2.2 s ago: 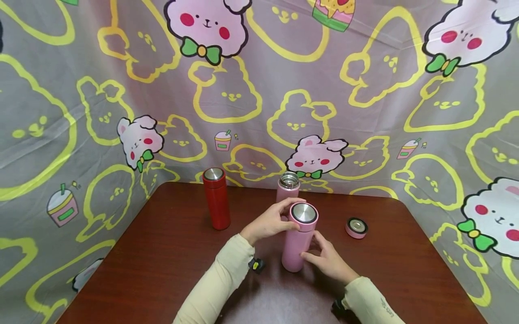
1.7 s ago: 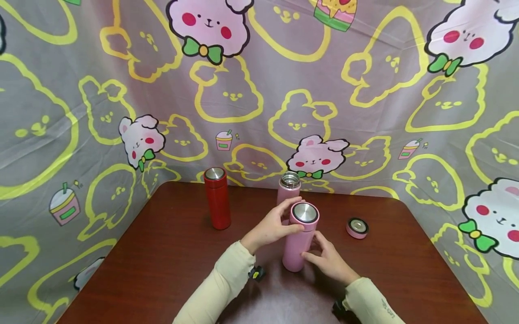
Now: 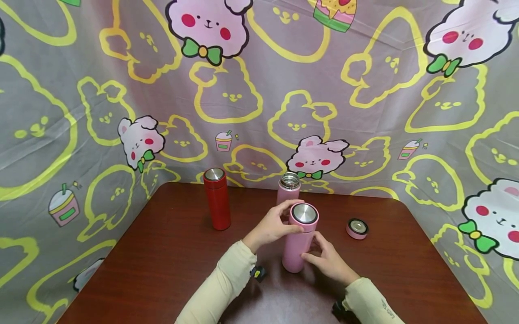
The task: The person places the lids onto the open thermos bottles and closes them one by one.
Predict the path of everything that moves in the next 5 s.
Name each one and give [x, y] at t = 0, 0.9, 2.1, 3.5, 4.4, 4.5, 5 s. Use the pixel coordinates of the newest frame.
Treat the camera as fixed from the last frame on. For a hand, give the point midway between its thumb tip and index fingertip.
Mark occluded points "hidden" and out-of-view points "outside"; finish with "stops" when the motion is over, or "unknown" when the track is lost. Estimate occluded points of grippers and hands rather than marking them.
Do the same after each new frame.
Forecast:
left hand: [305, 216] [304, 214] [306, 216] [304, 215] [303, 214] [303, 213] [293, 217]

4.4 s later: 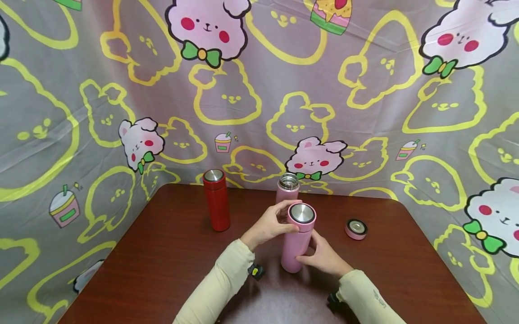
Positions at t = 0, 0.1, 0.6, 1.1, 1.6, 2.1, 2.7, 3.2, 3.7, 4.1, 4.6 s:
pink thermos bottle: [295, 248] [295, 248] [299, 246] [315, 227] [321, 211] [325, 204] [329, 199] stops
pink lid with steel top: [302, 216] [302, 216] [308, 213] [325, 196] [331, 184] [334, 177] [338, 173] stops
left hand: [302, 215] [301, 214] [291, 217] [278, 232] [265, 244] [263, 249] [263, 250] [262, 232] [271, 204] [281, 195] [287, 196]
right hand: [294, 243] [293, 243] [300, 239] [315, 224] [322, 210] [325, 203] [330, 198] [334, 204] [343, 224] [353, 229] [355, 228]

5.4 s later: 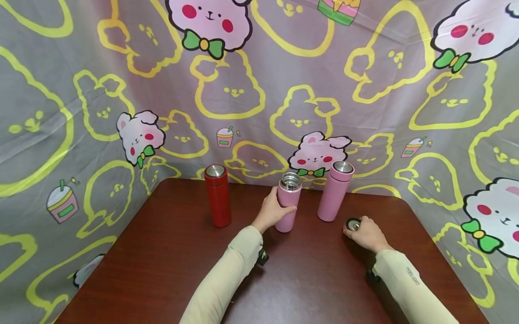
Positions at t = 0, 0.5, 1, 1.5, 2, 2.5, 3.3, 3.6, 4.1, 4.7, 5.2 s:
pink thermos bottle: [287, 205] [285, 216] [287, 231] [288, 235] stops
pink lid with steel top: [353, 226] [341, 227] [335, 223] [334, 218] [333, 216] [330, 212] [324, 209] [311, 206] [297, 205] [294, 207] [297, 210]
left hand: [290, 198] [288, 209] [290, 224] [291, 229] stops
right hand: [353, 227] [339, 227] [331, 221] [325, 214] [325, 211] [327, 213] [321, 207] [310, 203] [298, 201] [293, 201] [294, 205]

